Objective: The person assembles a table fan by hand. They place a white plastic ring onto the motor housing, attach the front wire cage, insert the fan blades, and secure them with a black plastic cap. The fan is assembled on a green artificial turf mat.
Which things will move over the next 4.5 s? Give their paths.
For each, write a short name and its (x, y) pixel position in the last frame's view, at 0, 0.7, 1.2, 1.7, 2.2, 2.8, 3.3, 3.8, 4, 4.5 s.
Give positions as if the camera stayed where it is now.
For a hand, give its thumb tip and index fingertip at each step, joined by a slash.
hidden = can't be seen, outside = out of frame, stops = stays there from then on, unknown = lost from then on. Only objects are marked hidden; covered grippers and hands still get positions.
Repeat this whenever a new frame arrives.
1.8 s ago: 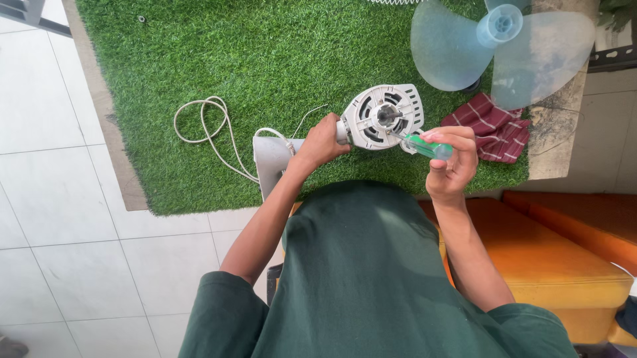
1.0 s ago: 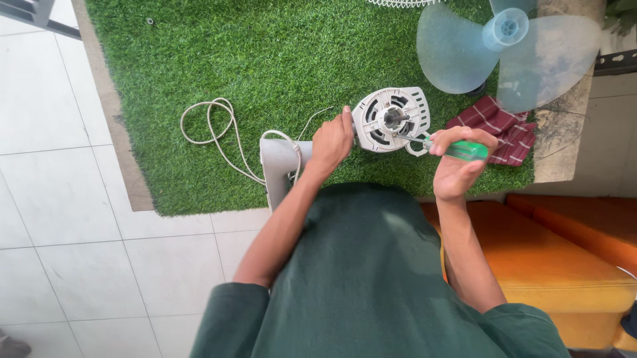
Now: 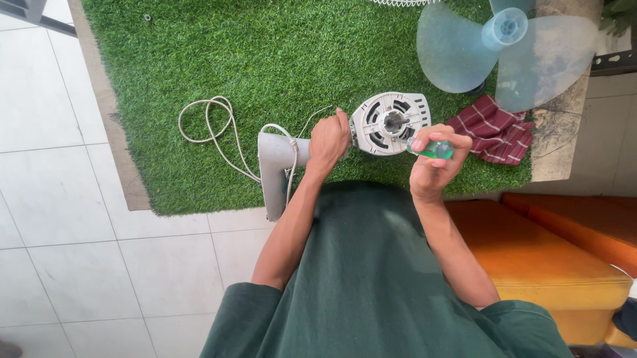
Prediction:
green-handled screwdriver: (425, 147) (432, 147) (430, 151) (439, 150) (432, 149) stops
left hand: (341, 110)/(341, 134) (358, 127)/(355, 102) (396, 159)/(390, 106) (402, 150)/(387, 101) (402, 146)/(389, 107) stops
right hand: (439, 164)/(438, 137) (461, 144)/(452, 139) (471, 142)/(450, 142) (481, 169)/(466, 140) (443, 161)/(465, 142) (460, 162)/(460, 131) (444, 156)/(468, 136) (464, 159)/(461, 133) (458, 158)/(464, 134) (444, 156)/(477, 140)

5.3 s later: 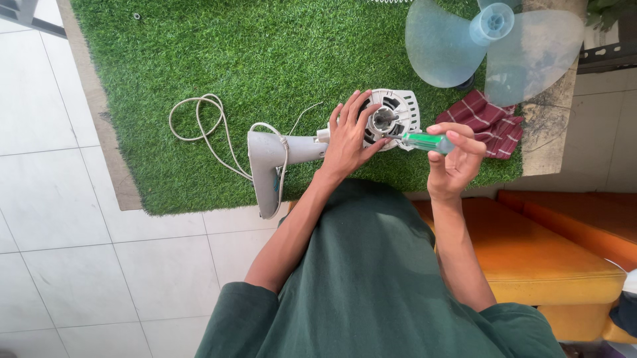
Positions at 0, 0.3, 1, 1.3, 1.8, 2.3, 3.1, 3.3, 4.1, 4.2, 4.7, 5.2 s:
right hand: (432, 154)/(453, 135) (426, 150)/(460, 135) (430, 154)/(448, 130) (431, 142)/(462, 130) (446, 147)/(457, 115) (425, 145)/(458, 127) (436, 147)/(443, 124) (422, 155)/(444, 134) (442, 160)/(437, 135) (450, 159)/(436, 133) (423, 155)/(439, 131) (429, 134)/(456, 135)

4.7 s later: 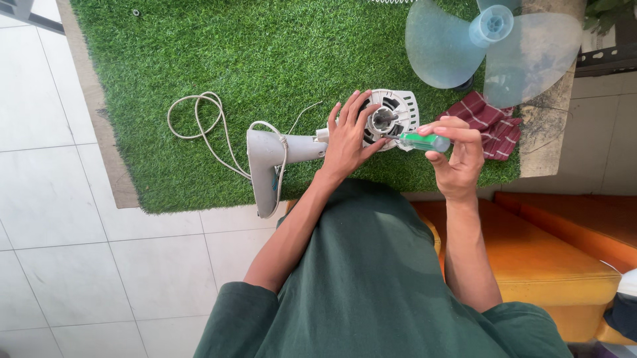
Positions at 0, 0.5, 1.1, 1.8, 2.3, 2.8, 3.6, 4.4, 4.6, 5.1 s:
green-handled screwdriver: (415, 140) (422, 145) (419, 144) (418, 136) (417, 139) (420, 137) (449, 141) (460, 151) (456, 152) (439, 154)
left hand: (386, 141)/(376, 105) (391, 143)/(376, 104) (389, 142)/(377, 104) (387, 141)/(376, 104) (387, 141)/(376, 103) (387, 141)/(378, 103) (394, 145)/(382, 105) (457, 167)/(461, 144) (453, 162)/(454, 147) (421, 167)/(419, 161)
right hand: (425, 154)/(441, 131) (431, 133)/(457, 135) (459, 160)/(437, 134) (424, 140)/(452, 127) (451, 149)/(438, 122) (432, 148)/(455, 128) (492, 145)/(507, 135) (487, 144)/(490, 134) (483, 145)/(487, 136) (467, 141)/(465, 133)

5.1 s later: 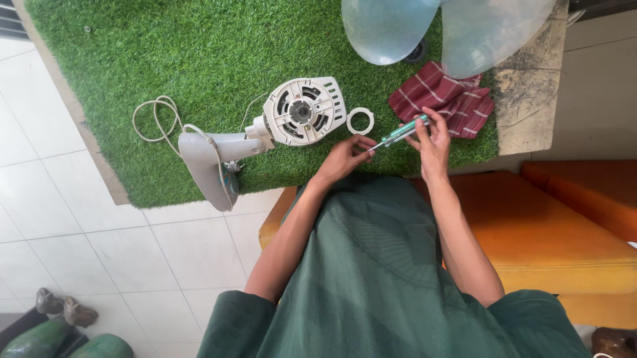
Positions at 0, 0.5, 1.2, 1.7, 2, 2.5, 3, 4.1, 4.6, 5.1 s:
green-handled screwdriver: (392, 137) (395, 133) (395, 115) (318, 66) (251, 42) (225, 27) (260, 33) (257, 40) (264, 31) (264, 31)
white plastic ring: (360, 121) (360, 121) (360, 121) (360, 121) (360, 121) (360, 121) (360, 121) (360, 121) (360, 121) (352, 108)
left hand: (371, 154)/(373, 145) (374, 142)/(378, 128) (400, 132)/(395, 96) (315, 86)/(295, 44) (241, 44)/(193, 8) (233, 32)/(217, 13) (267, 32)/(262, 24) (261, 34)/(252, 20) (236, 66)/(212, 53) (350, 146)/(350, 132)
right hand: (420, 120)/(423, 109) (430, 130)/(433, 127) (386, 160)/(389, 130) (337, 128)/(339, 104) (277, 83)/(275, 61) (254, 37)/(249, 22) (282, 26)/(279, 16) (311, 34)/(308, 26) (346, 93)/(349, 73) (355, 127)/(356, 93)

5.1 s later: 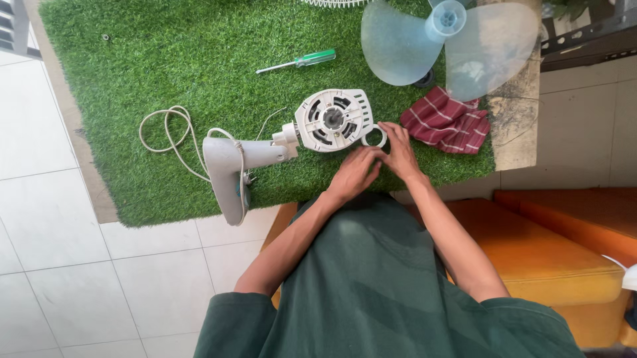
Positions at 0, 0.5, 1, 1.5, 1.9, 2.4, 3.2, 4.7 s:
white plastic ring: (373, 136) (378, 141) (390, 154) (359, 133) (340, 118) (335, 113) (335, 114) (325, 113)
left hand: (379, 168)/(381, 155) (372, 165)/(364, 135) (385, 175)/(377, 143) (355, 155)/(339, 122) (340, 138)/(318, 107) (334, 135)/(315, 102) (326, 121)/(317, 101) (318, 127)/(297, 103)
right hand: (375, 153)/(380, 123) (377, 157)/(387, 126) (388, 172)/(406, 131) (355, 153)/(368, 109) (337, 138)/(345, 94) (333, 132)/(338, 90) (335, 131)/(340, 93) (339, 104)/(324, 93)

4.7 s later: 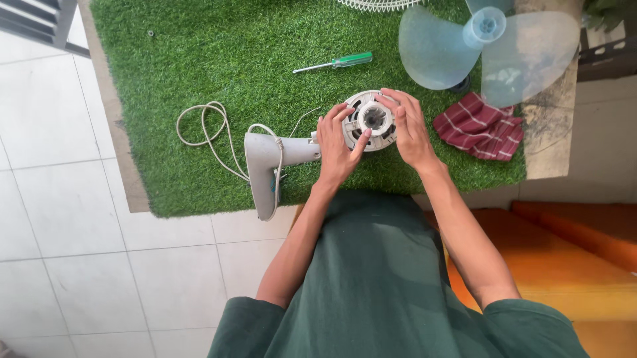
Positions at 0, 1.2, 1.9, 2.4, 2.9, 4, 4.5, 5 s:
left hand: (369, 131)/(350, 108) (364, 112)/(348, 101) (374, 127)/(349, 106) (370, 126)/(348, 107) (367, 116)/(347, 102) (374, 121)/(346, 99) (376, 125)/(346, 99) (372, 119)/(355, 103)
right hand: (399, 109)/(378, 98) (420, 122)/(392, 110) (415, 110)/(385, 98) (411, 103)/(373, 103) (421, 109)/(387, 104) (417, 97)/(386, 96) (406, 96)/(368, 106) (418, 98)/(378, 103)

